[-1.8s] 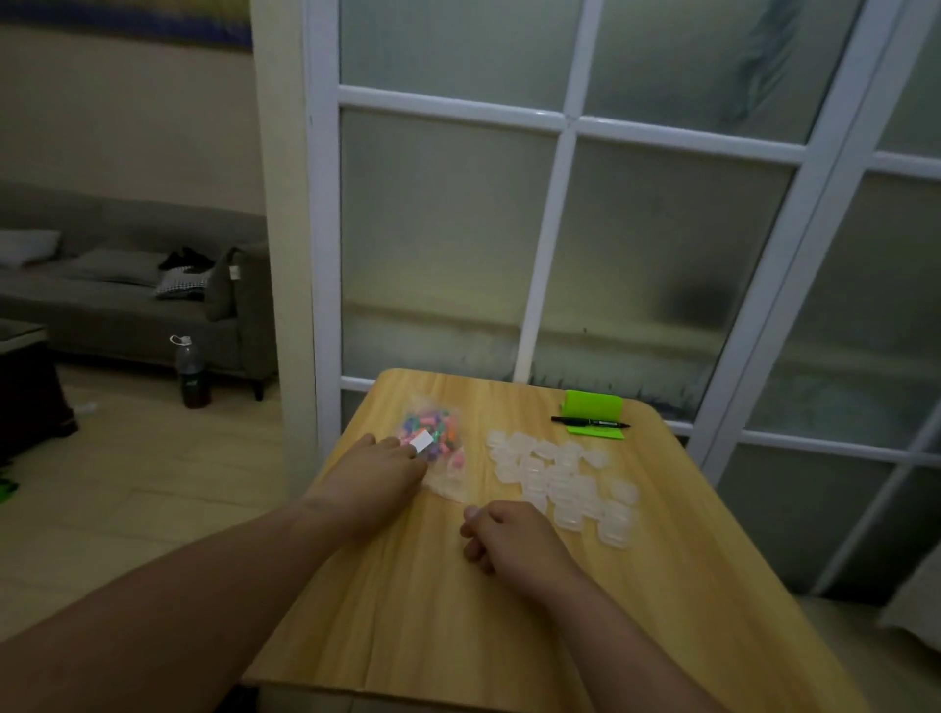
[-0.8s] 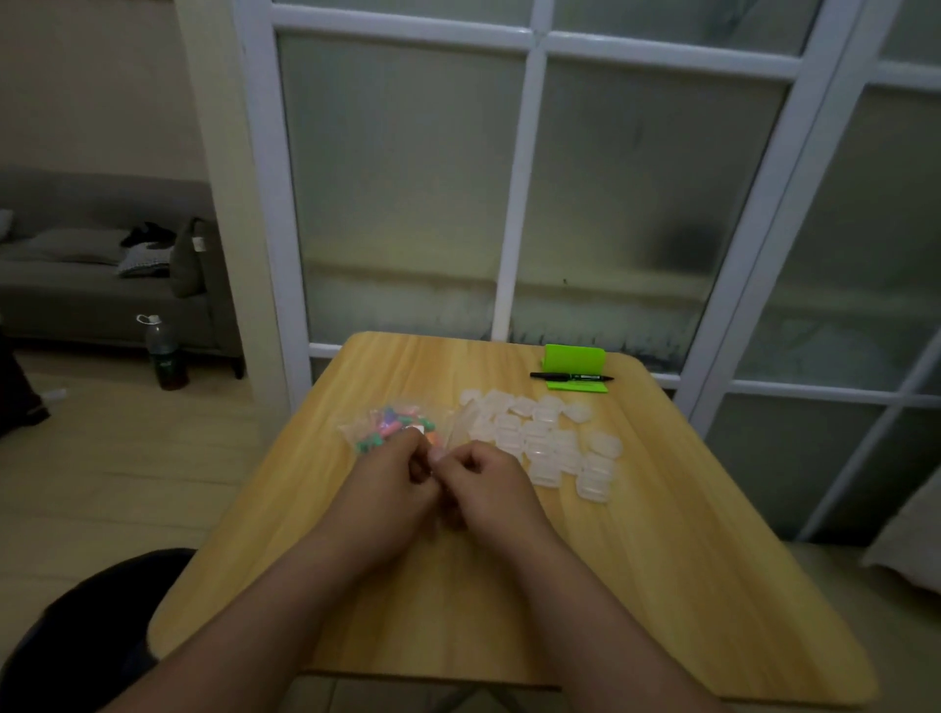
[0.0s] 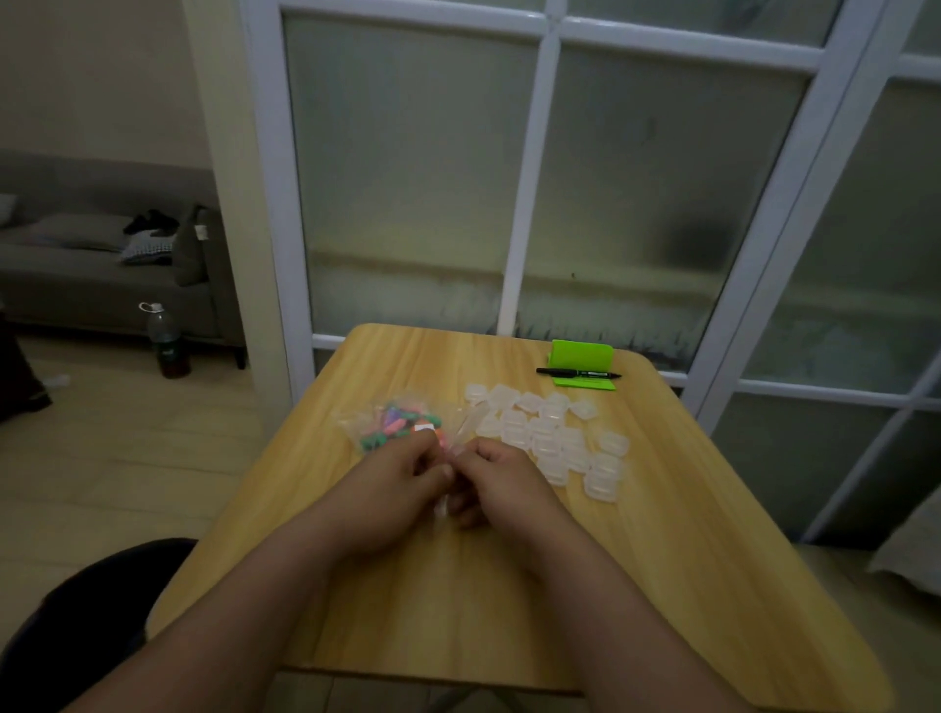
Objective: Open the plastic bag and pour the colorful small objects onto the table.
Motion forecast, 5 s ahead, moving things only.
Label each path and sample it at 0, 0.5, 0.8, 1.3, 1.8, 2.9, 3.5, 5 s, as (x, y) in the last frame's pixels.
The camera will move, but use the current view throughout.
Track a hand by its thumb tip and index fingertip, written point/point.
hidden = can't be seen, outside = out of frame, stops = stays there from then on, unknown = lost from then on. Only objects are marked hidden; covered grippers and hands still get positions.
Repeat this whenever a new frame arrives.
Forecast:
clear plastic zip bag: (416, 428) (415, 428) (425, 442) (438, 462) (419, 458) (432, 405) (439, 416) (436, 415)
bunch of colorful earplugs: (400, 425) (415, 421) (421, 439) (421, 466) (403, 471) (413, 410) (419, 418) (421, 424)
left hand: (450, 466)/(433, 480) (435, 448)/(419, 464) (390, 412)/(371, 418) (409, 385)/(402, 396) (390, 412)/(382, 447) (394, 366)/(400, 375) (406, 359)/(416, 366) (395, 381)/(404, 381)
right hand: (453, 455)/(444, 476) (448, 429)/(445, 469) (478, 461)/(486, 490) (505, 427)/(524, 439) (430, 458)/(430, 476) (430, 401)/(423, 387) (426, 420)/(427, 399) (410, 422)/(418, 420)

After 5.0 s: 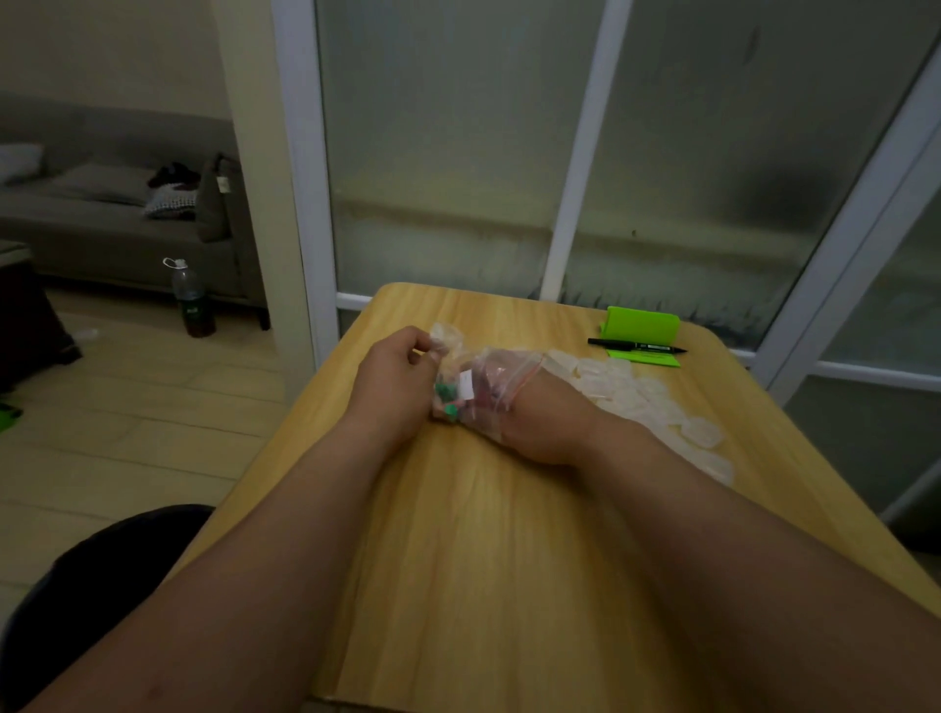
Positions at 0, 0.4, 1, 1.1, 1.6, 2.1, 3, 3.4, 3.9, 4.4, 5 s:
clear plastic zip bag: (479, 387) (481, 386) (473, 384) (474, 383) (477, 374) (478, 373) (470, 368) (473, 368) (479, 351) (486, 352) (476, 355)
bunch of colorful earplugs: (462, 397) (465, 399) (461, 403) (462, 397) (466, 399) (471, 397) (453, 395) (454, 391) (453, 374) (457, 379) (447, 383)
left hand: (433, 345)/(444, 346) (426, 347)/(436, 348) (413, 346)/(425, 347) (405, 346)/(417, 344) (391, 346)/(403, 343) (388, 346)/(402, 345) (369, 347)/(382, 345) (376, 340)/(390, 340) (420, 332)/(436, 335) (415, 313)/(422, 326) (403, 325)/(414, 335)
right hand: (451, 394)/(458, 391) (466, 401)/(478, 393) (461, 403)/(459, 393) (463, 405)/(468, 391) (522, 401)/(521, 409) (499, 399)/(533, 409) (535, 402)/(552, 388) (543, 375)/(540, 382) (518, 357)/(510, 371) (543, 389)/(525, 387) (533, 449)/(538, 450)

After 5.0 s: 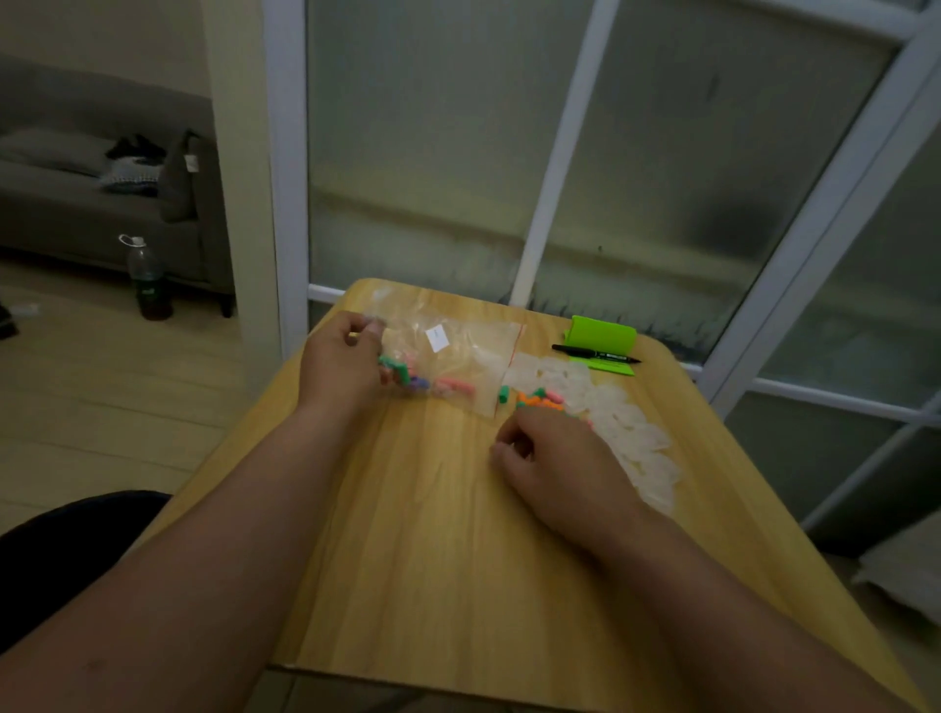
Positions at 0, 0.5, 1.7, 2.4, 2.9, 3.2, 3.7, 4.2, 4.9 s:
clear plastic zip bag: (445, 353) (441, 350) (443, 355) (431, 348) (435, 368) (434, 365) (436, 368) (426, 362) (418, 361)
bunch of colorful earplugs: (416, 378) (412, 374) (422, 377) (410, 373) (427, 374) (429, 370) (432, 367) (428, 376) (427, 382)
left hand: (377, 319)/(387, 330) (373, 313)/(383, 320) (396, 339)/(387, 339) (387, 326)/(383, 347) (392, 369)/(388, 364) (392, 369)/(393, 357) (398, 356)/(389, 353) (378, 354)/(371, 347) (356, 347)/(349, 348)
right hand: (495, 443)/(499, 445) (522, 379)/(514, 381) (461, 343)/(453, 360) (439, 341)/(434, 357) (394, 386)/(401, 373) (404, 380)/(410, 368) (406, 378)/(416, 384) (402, 379)/(423, 396) (398, 389)/(414, 398)

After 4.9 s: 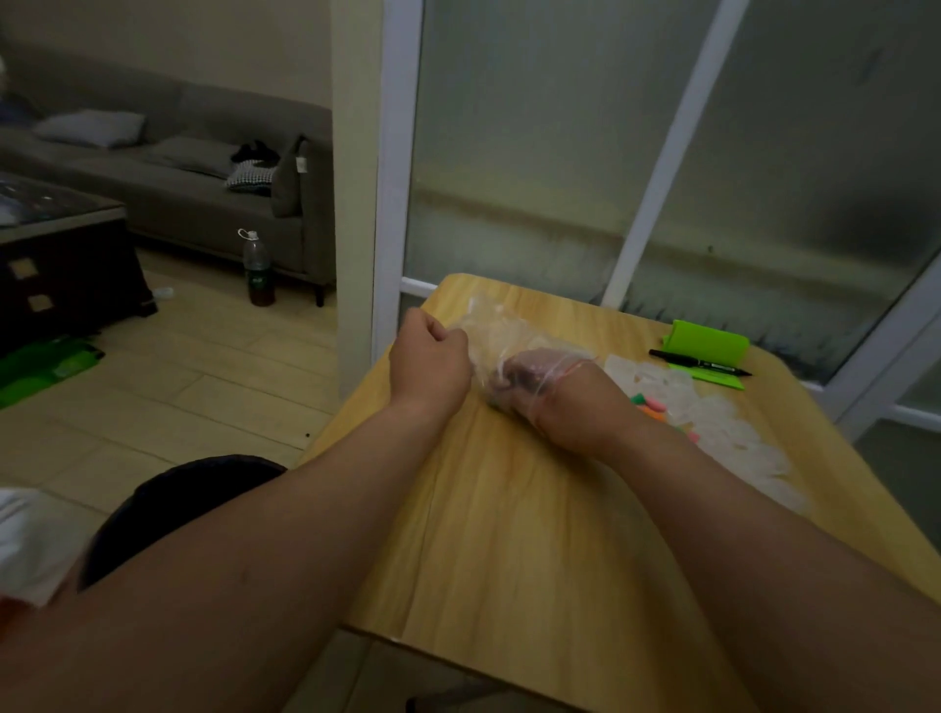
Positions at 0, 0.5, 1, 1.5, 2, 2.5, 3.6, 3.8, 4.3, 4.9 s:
clear plastic zip bag: (515, 357) (513, 355) (521, 362) (516, 365) (514, 377) (513, 383) (508, 364) stops
bunch of colorful earplugs: (522, 379) (529, 379) (518, 378) (517, 378) (510, 395) (509, 396) (510, 408) (510, 410) (513, 397) (566, 392)
left hand: (455, 339)/(449, 340) (456, 340)/(449, 341) (463, 341)/(454, 342) (446, 333)/(441, 337) (446, 334)/(440, 336) (445, 335)/(440, 336) (427, 334)/(425, 332) (429, 334)/(427, 332) (425, 333)/(424, 332) (421, 335)/(417, 332)
right hand: (494, 384)/(508, 394) (506, 380)/(518, 385) (505, 378)/(520, 373) (496, 386)/(509, 391) (485, 408)/(488, 379) (484, 407)/(499, 399) (501, 411)/(496, 380) (499, 412)/(501, 398) (512, 405)/(524, 401) (571, 387)/(578, 389)

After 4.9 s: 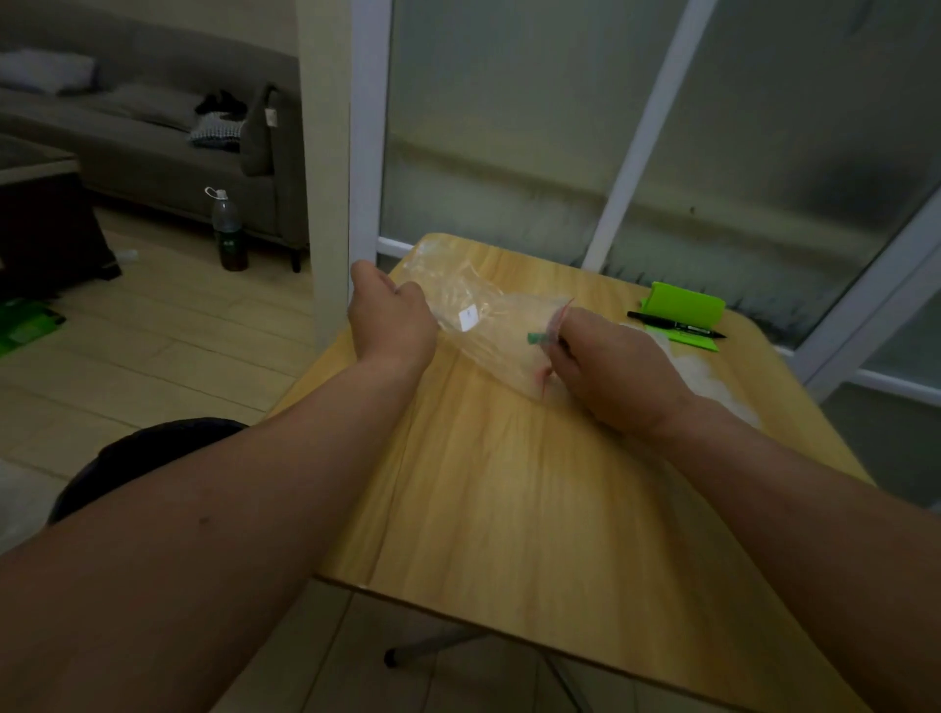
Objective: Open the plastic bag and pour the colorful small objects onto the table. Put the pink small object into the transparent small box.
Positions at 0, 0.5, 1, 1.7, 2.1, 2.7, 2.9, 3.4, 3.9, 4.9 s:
bunch of colorful earplugs: (543, 350) (563, 369) (566, 378) (603, 387) (610, 376) (581, 371) (610, 386) (593, 380) stops
small transparent box: hidden hidden hidden hidden hidden hidden hidden (723, 441) (628, 435) (619, 462)
left hand: (395, 290)/(391, 287) (398, 291)/(389, 282) (403, 288)/(400, 276) (446, 301)/(411, 254) (671, 463)/(675, 431) (653, 417)/(663, 394) (633, 415)/(652, 387) (645, 430)/(645, 402) (637, 446)/(649, 411) (619, 473)/(634, 443)
right hand: (548, 344)/(555, 347) (559, 362)/(580, 364) (576, 327)/(585, 358) (696, 280)/(656, 301) (769, 390)/(750, 384) (733, 455)/(734, 422) (718, 477)/(742, 441) (749, 414)/(729, 405) (633, 427)/(629, 431) (618, 445)/(622, 453)

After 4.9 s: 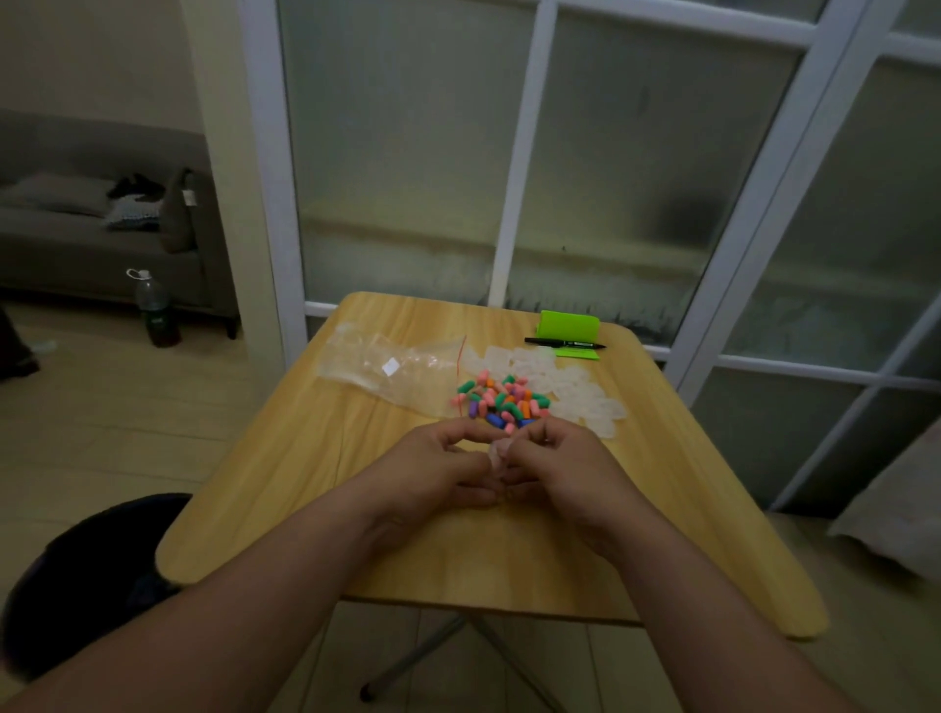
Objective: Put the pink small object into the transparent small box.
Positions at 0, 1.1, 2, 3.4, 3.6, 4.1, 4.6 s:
small transparent box: (500, 460) (493, 463) (429, 436) (435, 432) (437, 431) (445, 430) (459, 433)
pink earplug: hidden hidden (508, 430) (439, 447) (441, 448) (448, 449) (461, 451)
pink earplug: hidden hidden hidden hidden hidden (523, 414) (462, 411)
left hand: (498, 468)/(509, 444) (492, 492)/(514, 467) (422, 399)/(455, 420) (423, 397)/(462, 409) (423, 398)/(462, 409) (432, 397)/(472, 415) (452, 400)/(489, 410)
right hand: (498, 447)/(505, 454) (507, 422)/(502, 435) (501, 425)/(521, 434) (506, 425)/(493, 403) (509, 422)/(496, 414) (520, 414)/(524, 409) (470, 409)/(474, 416)

